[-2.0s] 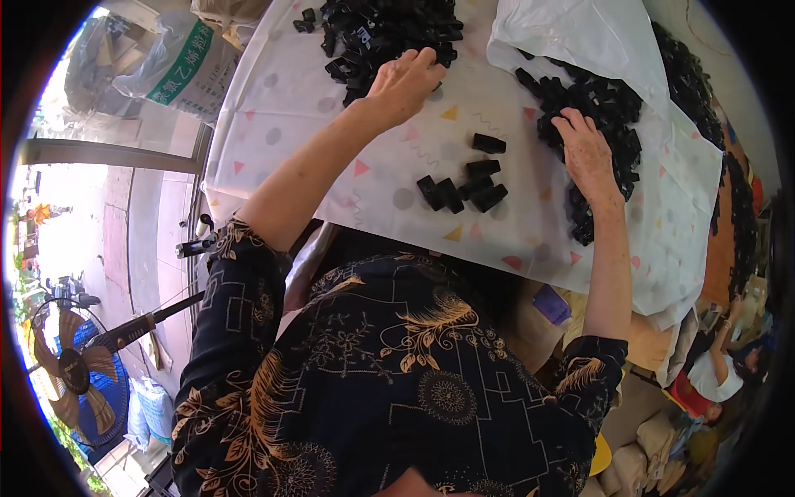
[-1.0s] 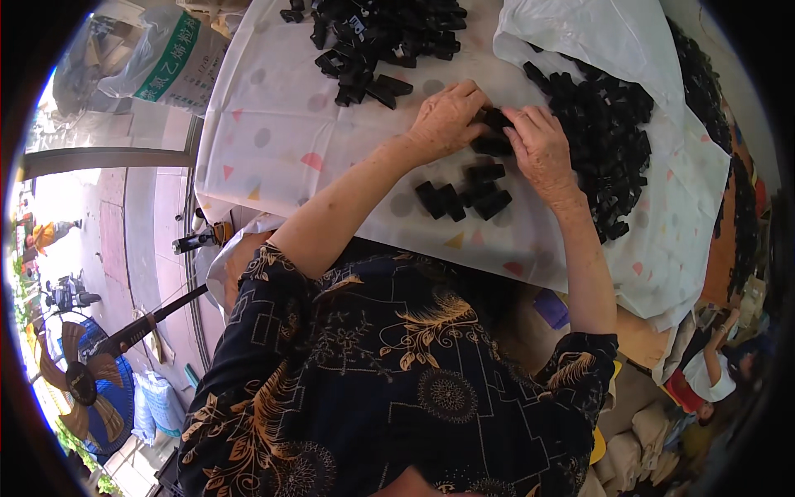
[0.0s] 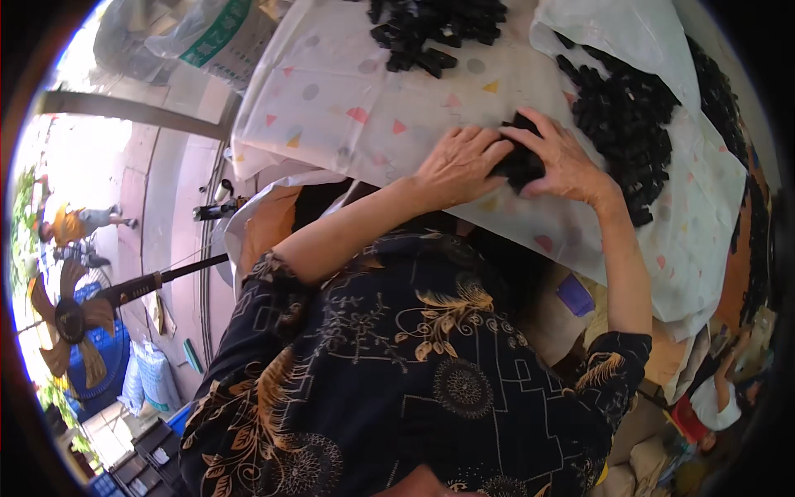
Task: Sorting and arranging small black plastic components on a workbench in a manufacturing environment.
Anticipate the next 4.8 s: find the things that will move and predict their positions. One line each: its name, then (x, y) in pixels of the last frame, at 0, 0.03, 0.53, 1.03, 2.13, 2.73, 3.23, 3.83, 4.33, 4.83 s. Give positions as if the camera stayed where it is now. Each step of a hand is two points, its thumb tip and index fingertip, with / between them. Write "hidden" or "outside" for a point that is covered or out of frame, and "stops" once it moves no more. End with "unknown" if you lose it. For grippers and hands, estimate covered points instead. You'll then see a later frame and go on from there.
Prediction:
handful of black plastic clips: (522, 159) (517, 156) (438, 137) (318, 212) hidden hidden hidden hidden hidden hidden
pile of black plastic frames: (437, 22) (437, 22) (437, 22) (437, 22) (437, 22) (437, 22) (447, 0) (439, 57) (446, 56) (446, 56)
left hand: (498, 189)/(506, 150) (497, 184)/(505, 146) (441, 155)/(443, 131) (303, 196)/(309, 196) (374, 253)/(369, 229) outside outside (398, 8)/(399, 2) (422, 90)/(425, 73) (431, 112)/(440, 106)
right hand: (531, 185)/(509, 125) (528, 184)/(506, 127) (451, 157)/(439, 116) (339, 227)/(314, 202) (355, 201)/(339, 191) (507, 50)/(528, 38) (487, 2)/outside (465, 30)/(465, 19) (585, 108)/(587, 91) (585, 150)/(585, 123)

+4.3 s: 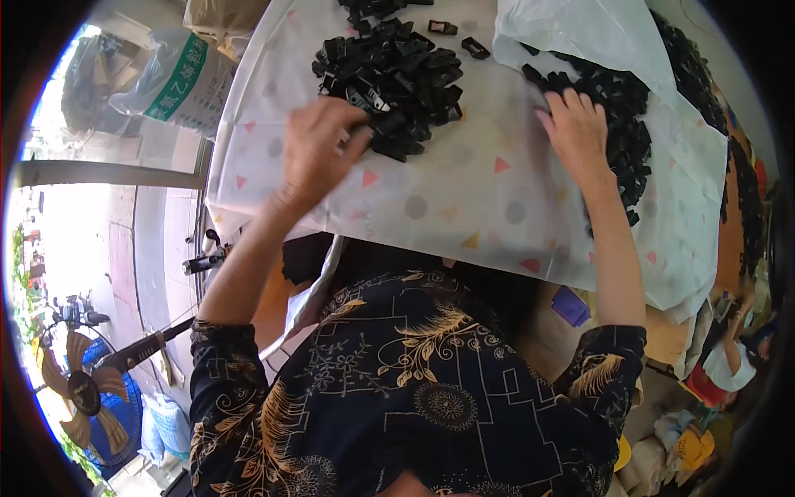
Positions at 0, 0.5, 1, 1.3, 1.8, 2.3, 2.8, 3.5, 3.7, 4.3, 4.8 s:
black plastic frame: hidden hidden (450, 198) (443, 198) (452, 202) (437, 200) (456, 205) (472, 206) stops
black plastic insert: hidden hidden hidden (559, 141) (529, 163) (469, 183) hidden hidden hidden hidden hidden
black plastic frame: hidden hidden hidden hidden hidden hidden hidden (430, 181) (466, 158) (469, 159) (460, 154)
black plastic insert: hidden hidden hidden hidden hidden hidden hidden (502, 143) (511, 147) (509, 166) (475, 172)
left hand: (361, 133)/(359, 113) (377, 152)/(384, 144) (451, 173)/(449, 158) (448, 180)/(441, 159) (453, 185)/(457, 164) (452, 188)/(457, 165) (436, 169)/(438, 146) (421, 168)/(423, 155) (457, 157)/(460, 147) (455, 182)/(456, 159) (460, 186)/(460, 163)
right hand: (548, 115)/(548, 95) (553, 163)/(550, 133) (552, 155)/(551, 142) (559, 154)/(562, 145) (534, 175)/(532, 155) (487, 189)/(473, 176) (490, 190)/(481, 171) (513, 155)/(507, 138) (526, 162)/(521, 144) (509, 181)/(513, 165) (484, 182)/(478, 165)

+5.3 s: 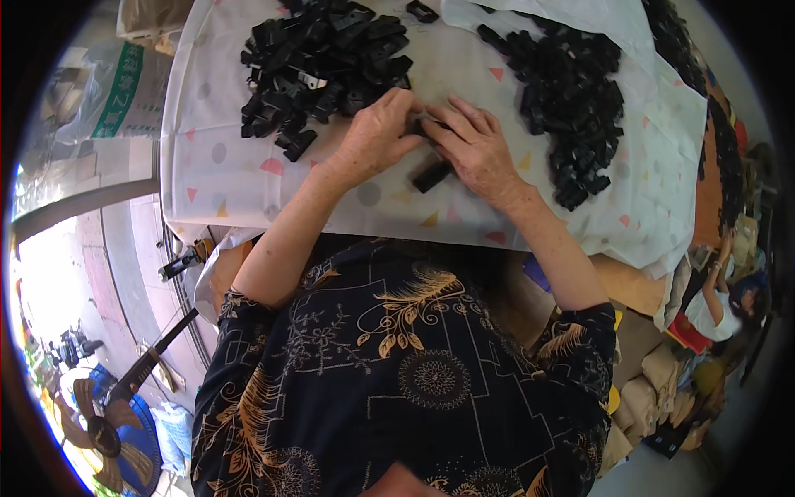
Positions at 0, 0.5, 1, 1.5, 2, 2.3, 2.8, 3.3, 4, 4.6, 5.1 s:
black plastic frame: (420, 124) (437, 155) stops
black plastic frame: hidden hidden (452, 90) (466, 101) (463, 119) (453, 116) (460, 117) stops
black plastic insert: hidden (525, 100) (508, 127) (499, 102) (476, 106) (460, 119) hidden hidden hidden hidden hidden
black plastic frame: hidden hidden (454, 87) (443, 73) (443, 73) (443, 73) (443, 73) (459, 70) (449, 83) stops
left hand: (416, 139)/(415, 110) (393, 88)/(387, 74) (443, 113)/(442, 104) (442, 115)/(447, 103) (447, 126)/(456, 98) (446, 133)/(454, 91) (428, 105)/(440, 77) (447, 78)/(466, 56) (439, 95)/(450, 58) (441, 101)/(449, 60) (438, 92)/(447, 50)
right hand: (445, 148)/(429, 123) (526, 118)/(531, 95) (511, 129)/(516, 116) (499, 112)/(502, 92) (482, 119)/(480, 97) (475, 131)/(468, 109) (489, 130)/(487, 101) (523, 109)/(512, 92) (477, 89)/(470, 72) (467, 94)/(461, 83) (469, 98)/(456, 81)

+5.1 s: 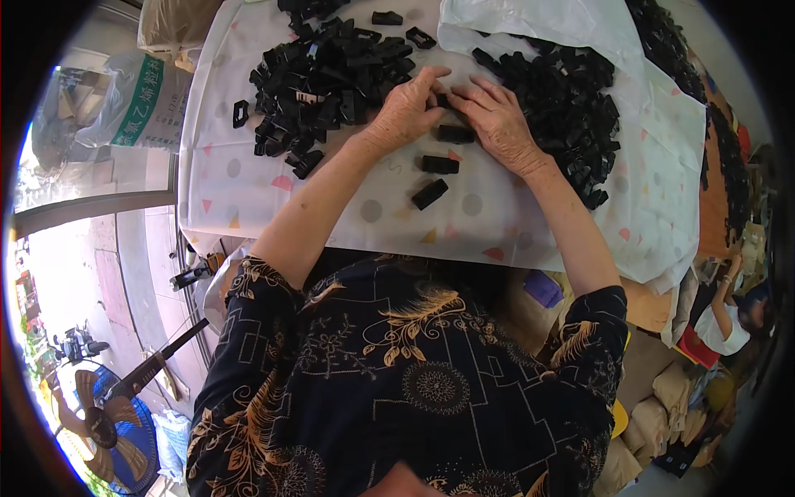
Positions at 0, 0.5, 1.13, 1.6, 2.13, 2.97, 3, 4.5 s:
black plastic frame: (445, 101) (455, 147) stops
black plastic frame: (421, 37) (425, 40) (463, 128) (455, 112) (446, 111) (445, 104) (445, 104) (455, 124)
black plastic insert: hidden hidden (503, 112) (495, 119) (460, 113) hidden hidden hidden
left hand: (440, 110)/(448, 70) (407, 41)/(425, 32) (452, 133)/(463, 118) (443, 120)/(448, 97) (444, 123)/(449, 100) (441, 103)/(445, 75) (440, 103)/(445, 75) (452, 106)/(458, 85)
right hand: (470, 116)/(457, 99) (516, 106)/(517, 91) (513, 133)/(498, 119) (515, 127)/(499, 111) (473, 121)/(463, 106) (474, 114)/(457, 94) (474, 114)/(456, 94) (480, 101)/(468, 88)

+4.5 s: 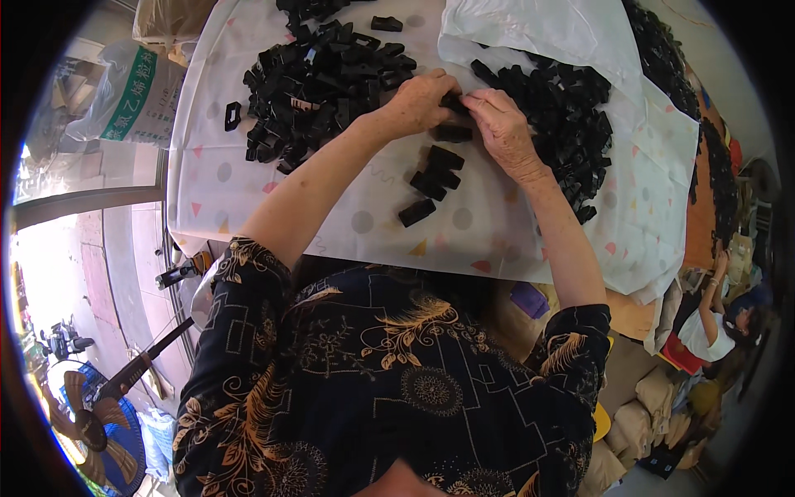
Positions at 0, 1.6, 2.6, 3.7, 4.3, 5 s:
black plastic frame: hidden (434, 66) (467, 87) hidden hidden hidden
black plastic insert: hidden (479, 72) (496, 67) hidden hidden hidden
handful of black plastic clips: hidden hidden hidden (459, 132) (448, 123) (267, 238)
left hand: (448, 114)/(455, 93) (424, 95)/(434, 88) (464, 84)/(463, 68) (462, 193)/(454, 143) (427, 154)/(436, 132) (272, 260)/(267, 244)
right hand: (477, 111)/(466, 98) (495, 93)/(476, 80) (500, 77)/(493, 58) (477, 124)/(452, 81) (459, 135)/(444, 107) (288, 244)/(264, 228)

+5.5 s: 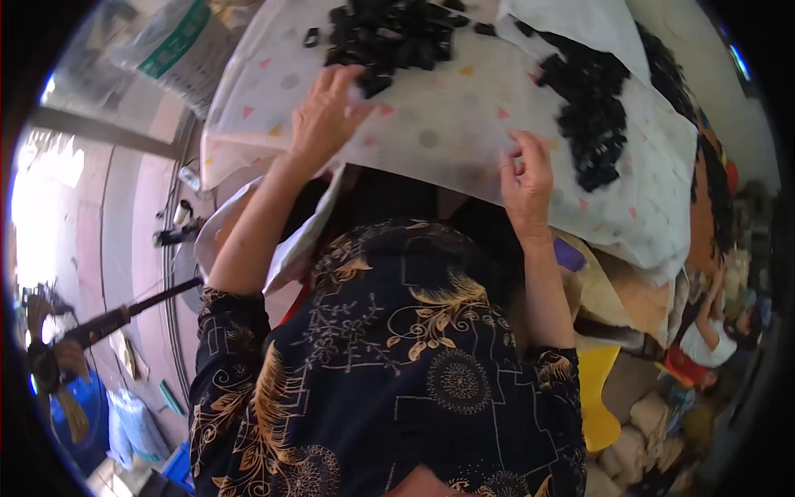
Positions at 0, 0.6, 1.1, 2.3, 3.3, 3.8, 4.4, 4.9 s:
black plastic frame: hidden hidden (430, 92) (457, 129) (482, 133) stops
black plastic insert: hidden hidden (532, 129) (470, 127) hidden hidden hidden hidden
black plastic frame: hidden hidden hidden hidden (438, 85) (460, 111) (459, 142) (451, 144)
black plastic insert: hidden hidden hidden hidden (554, 121) (522, 128) (509, 155) (462, 144)
left hand: (367, 101)/(358, 72) (385, 63)/(385, 49) (427, 81)/(425, 70) (449, 136)/(453, 114) (431, 82)/(432, 73) (455, 120)/(448, 100) (444, 154)/(445, 132) (447, 159)/(450, 136)
right hand: (503, 153)/(510, 131) (564, 150)/(575, 148) (531, 133)/(532, 123) (481, 132)/(470, 114) (558, 134)/(561, 117) (525, 132)/(524, 110) (517, 168)/(510, 151) (473, 154)/(464, 135)

